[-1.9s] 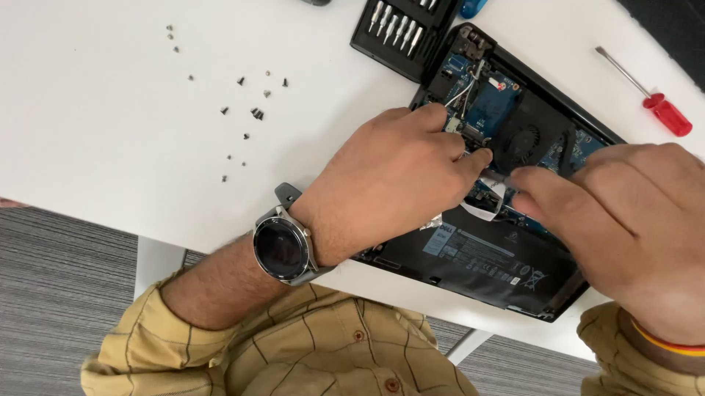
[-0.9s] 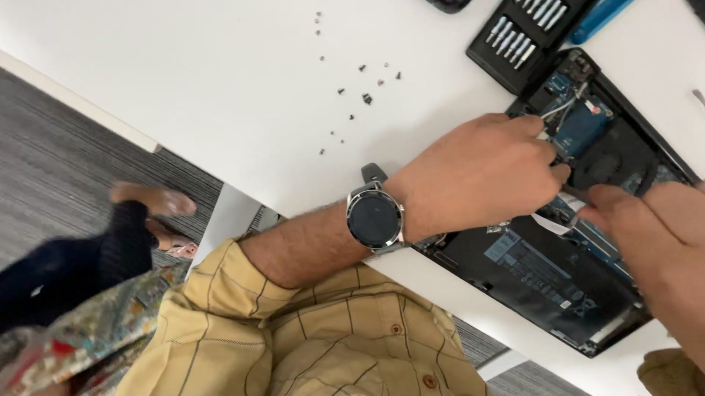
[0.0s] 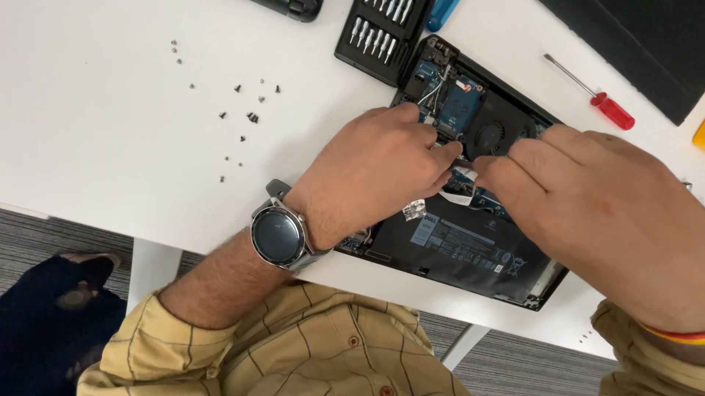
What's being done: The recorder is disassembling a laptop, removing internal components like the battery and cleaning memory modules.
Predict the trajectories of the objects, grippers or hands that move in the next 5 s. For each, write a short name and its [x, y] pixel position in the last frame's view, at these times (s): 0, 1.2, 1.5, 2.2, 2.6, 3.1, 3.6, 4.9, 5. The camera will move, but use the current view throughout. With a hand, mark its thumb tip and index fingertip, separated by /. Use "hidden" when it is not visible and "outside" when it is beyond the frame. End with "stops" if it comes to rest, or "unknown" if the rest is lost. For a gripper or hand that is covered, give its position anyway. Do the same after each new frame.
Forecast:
silver precision screwdriver: [467, 165] [471, 163] [485, 164] [460, 165] [465, 165] [467, 164] [468, 164] [502, 181] [497, 181]
left hand: [440, 177]/[446, 150] [421, 164]/[432, 150] [422, 165]/[434, 149] [423, 168]/[425, 158] [418, 168]/[429, 152] [423, 169]/[438, 152] [432, 179]/[441, 151] stops
right hand: [501, 200]/[493, 169] [486, 184]/[513, 173] [502, 190]/[503, 154] [477, 186]/[531, 192] [507, 204]/[487, 169] [486, 185]/[524, 181] [505, 198]/[492, 165] [473, 188]/[501, 164] [466, 181]/[498, 166]

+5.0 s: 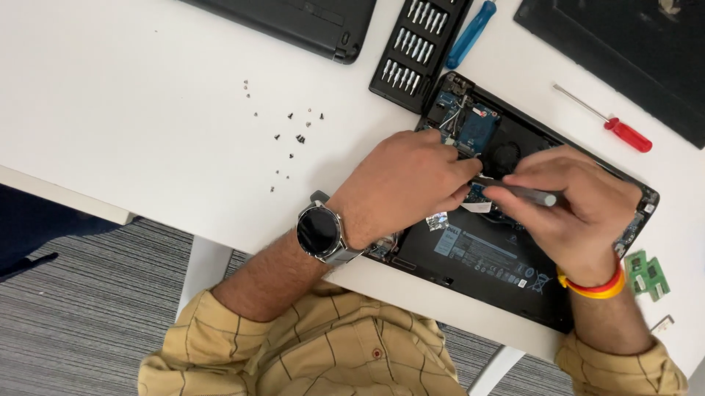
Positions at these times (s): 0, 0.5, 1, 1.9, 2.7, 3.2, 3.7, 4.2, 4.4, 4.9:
silver precision screwdriver: [518, 191] [516, 179] [511, 160] [516, 210] [510, 246] [515, 248] [511, 245] [572, 338] [574, 345] [568, 357]
left hand: [461, 194]/[465, 170] [498, 194]/[497, 167] [479, 172]/[498, 167] [432, 176]/[468, 154] [435, 175]/[473, 151] [418, 180]/[444, 165] [445, 249]/[456, 178] [433, 261]/[444, 188] [426, 261]/[433, 193] [428, 268]/[427, 200]
right hand: [489, 192]/[518, 178] [483, 182]/[512, 172] [504, 165]/[518, 145] [495, 192]/[513, 184] [486, 217]/[501, 204] [488, 215]/[503, 203] [485, 221]/[499, 200] [533, 338]/[561, 295] [530, 341]/[563, 302] [522, 341]/[552, 308]

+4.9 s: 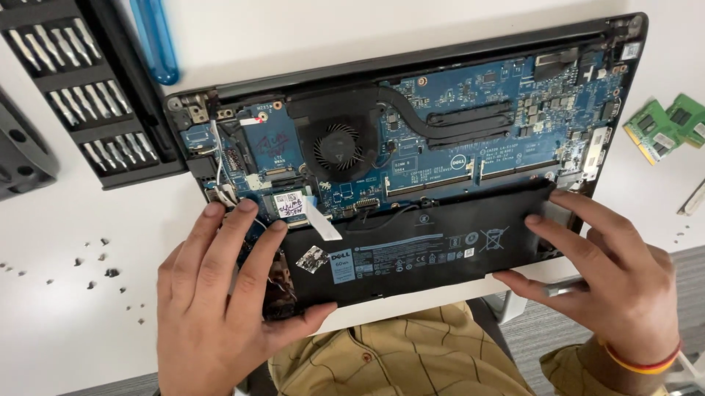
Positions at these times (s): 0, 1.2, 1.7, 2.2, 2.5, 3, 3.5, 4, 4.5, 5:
silver precision screwdriver: [567, 288] [564, 294] [593, 327] outside [686, 271] [632, 256] [633, 247] [626, 247] [624, 246] [632, 245]
left hand: [332, 303]/[277, 232] [329, 323]/[278, 234] [457, 370]/[428, 293] [502, 337]/[500, 239] [519, 343]/[514, 233] [514, 302]/[515, 229] [512, 271]/[533, 233] [509, 268]/[525, 233] [511, 280]/[525, 231] [495, 277]/[522, 229]
right hand: [509, 271]/[543, 222] [500, 272]/[534, 228] [529, 275]/[556, 254] outside outside/[672, 250] [577, 235]/[605, 222] [575, 230]/[597, 215] [568, 230]/[592, 212] [569, 231]/[582, 209] [585, 236]/[591, 211]

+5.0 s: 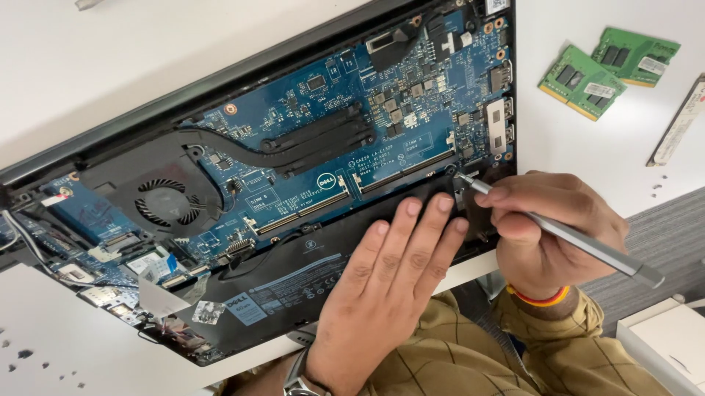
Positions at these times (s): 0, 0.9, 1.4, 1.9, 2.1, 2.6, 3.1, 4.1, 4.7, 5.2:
silver precision screwdriver: [560, 229] [501, 301] [483, 319] [486, 309] [486, 307] [512, 334] hidden hidden hidden hidden
left hand: [434, 271]/[454, 214] [364, 320]/[369, 286] [387, 346]/[378, 320] [383, 330]/[371, 305] [387, 326]/[356, 295] [389, 323]/[357, 295] [386, 319]/[358, 293] unknown
right hand: [502, 227]/[517, 188] [458, 303]/[472, 258] [429, 305]/[441, 272] [435, 283]/[442, 261] [435, 279]/[443, 259] [467, 303]/[454, 252] unknown

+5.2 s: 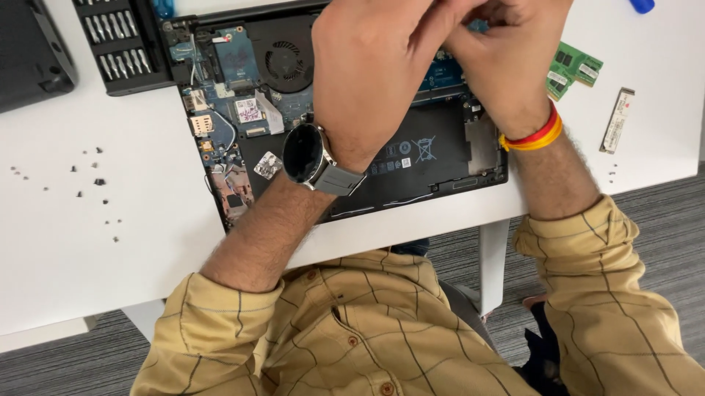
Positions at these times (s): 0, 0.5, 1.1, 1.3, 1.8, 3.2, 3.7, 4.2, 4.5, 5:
left hand: [469, 8]/outside outside [303, 217]/[288, 158] [330, 237]/[312, 179] [328, 241]/[317, 179] [209, 270]/[203, 242] [279, 242]/[236, 202] [304, 242]/[234, 178] [297, 246]/[235, 178] [293, 244]/[233, 178]
right hand: [436, 12]/[449, 16] [402, 25]/outside outside outside outside [527, 89]/[532, 84] [540, 82]/[539, 71] [516, 97]/[517, 87] [546, 111]/[555, 95] [544, 99]/[551, 76]

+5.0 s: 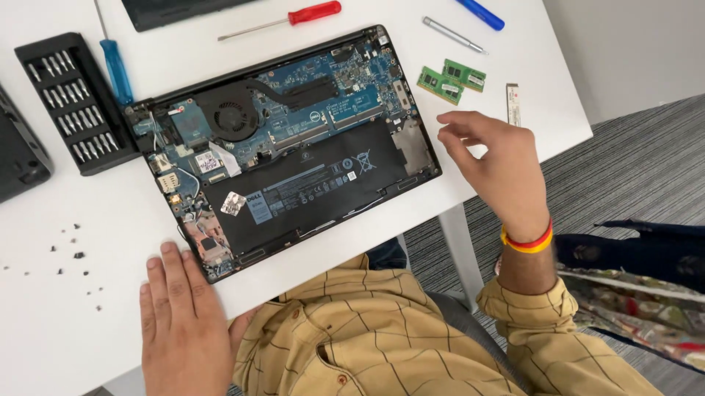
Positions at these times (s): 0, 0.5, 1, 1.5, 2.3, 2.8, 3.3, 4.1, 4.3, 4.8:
white ribbon cable: [228, 160] [228, 160] [228, 160] [228, 160] [228, 160] [228, 160] [228, 160] [210, 167] [213, 188] [208, 202]
left hand: [255, 307]/[182, 257] [253, 308]/[178, 255] [254, 306]/[180, 255] [256, 328]/[184, 285] [390, 218]/[398, 188] [378, 228]/[386, 200] [386, 267]/[381, 253] [246, 200]/[216, 164] [242, 232]/[225, 187] [237, 249]/[210, 201]
right hand: [442, 137]/[443, 118] [424, 183]/[423, 172] [408, 193]/[411, 176] [437, 173]/[432, 151] [421, 192]/[422, 175] [415, 192]/[416, 173] [407, 207]/[403, 194] [343, 187]/[339, 174] [275, 160]/[263, 144] [245, 211]/[219, 194]

